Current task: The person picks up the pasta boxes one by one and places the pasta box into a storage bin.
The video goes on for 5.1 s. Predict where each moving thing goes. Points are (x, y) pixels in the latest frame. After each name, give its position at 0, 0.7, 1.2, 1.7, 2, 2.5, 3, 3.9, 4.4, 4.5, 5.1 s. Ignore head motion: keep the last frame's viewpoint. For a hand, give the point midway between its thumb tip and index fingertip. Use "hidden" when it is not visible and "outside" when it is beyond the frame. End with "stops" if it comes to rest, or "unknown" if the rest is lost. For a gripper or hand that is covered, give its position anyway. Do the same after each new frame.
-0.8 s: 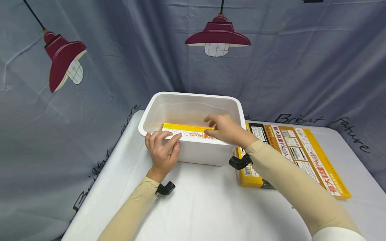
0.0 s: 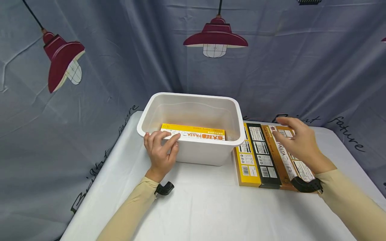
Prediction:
yellow pasta box: (319, 153) (319, 153) (319, 153) (319, 153) (319, 153) (316, 158) (320, 161) (325, 162) stops
right hand: (280, 126) (342, 157) (346, 177) (347, 181) (347, 181) (338, 183) (350, 193) unknown

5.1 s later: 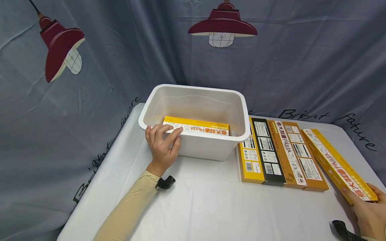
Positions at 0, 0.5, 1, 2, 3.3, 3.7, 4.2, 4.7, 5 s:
yellow pasta box: (335, 163) (337, 164) (336, 163) (334, 163) (338, 164) (340, 164) (345, 162) (349, 143) (341, 128)
right hand: (367, 188) (375, 190) (376, 189) (365, 187) (370, 188) (373, 187) (382, 184) outside outside

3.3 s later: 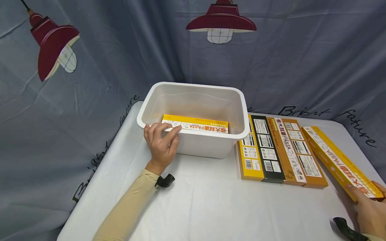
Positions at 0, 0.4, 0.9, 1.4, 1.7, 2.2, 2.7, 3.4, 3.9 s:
yellow pasta box: (338, 161) (341, 161) (345, 159) (350, 140) (342, 126) (318, 104) (267, 95) (211, 101) (192, 104)
right hand: (370, 185) (373, 184) (382, 180) outside outside (363, 114) (307, 94) (241, 93) (217, 96)

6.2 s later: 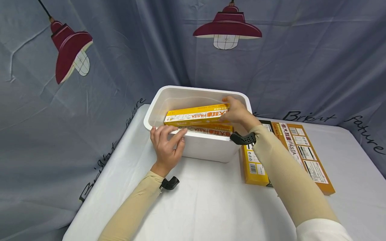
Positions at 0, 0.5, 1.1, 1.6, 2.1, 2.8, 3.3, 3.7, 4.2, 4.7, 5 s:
yellow pasta box: (197, 116) (200, 123) stops
right hand: (225, 109) (225, 106) (230, 98) (280, 110) (325, 144) (340, 171) (335, 176) (330, 177) (335, 178) (338, 182) (336, 181)

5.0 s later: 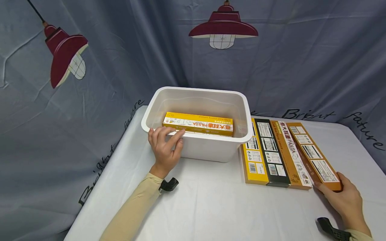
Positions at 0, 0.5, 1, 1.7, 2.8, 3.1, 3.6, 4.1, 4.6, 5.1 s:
orange-brown pasta box: (312, 153) (312, 154) (314, 154) (320, 155) (316, 152) (317, 153) (318, 153) (317, 153) (317, 153) (322, 155)
right hand: (335, 179) (334, 178) (339, 181) (349, 177) (345, 174) (346, 176) (351, 178) (343, 175) (342, 176) (348, 177)

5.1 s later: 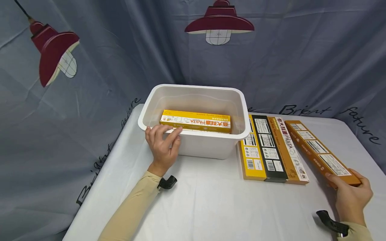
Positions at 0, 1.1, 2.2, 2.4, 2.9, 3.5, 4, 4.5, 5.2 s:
orange-brown pasta box: (319, 151) (326, 122) (248, 104) (227, 108) (202, 121) (195, 123) stops
right hand: (345, 172) (362, 142) (283, 108) (262, 109) (228, 116) (216, 120) (216, 120) (217, 122) (219, 123)

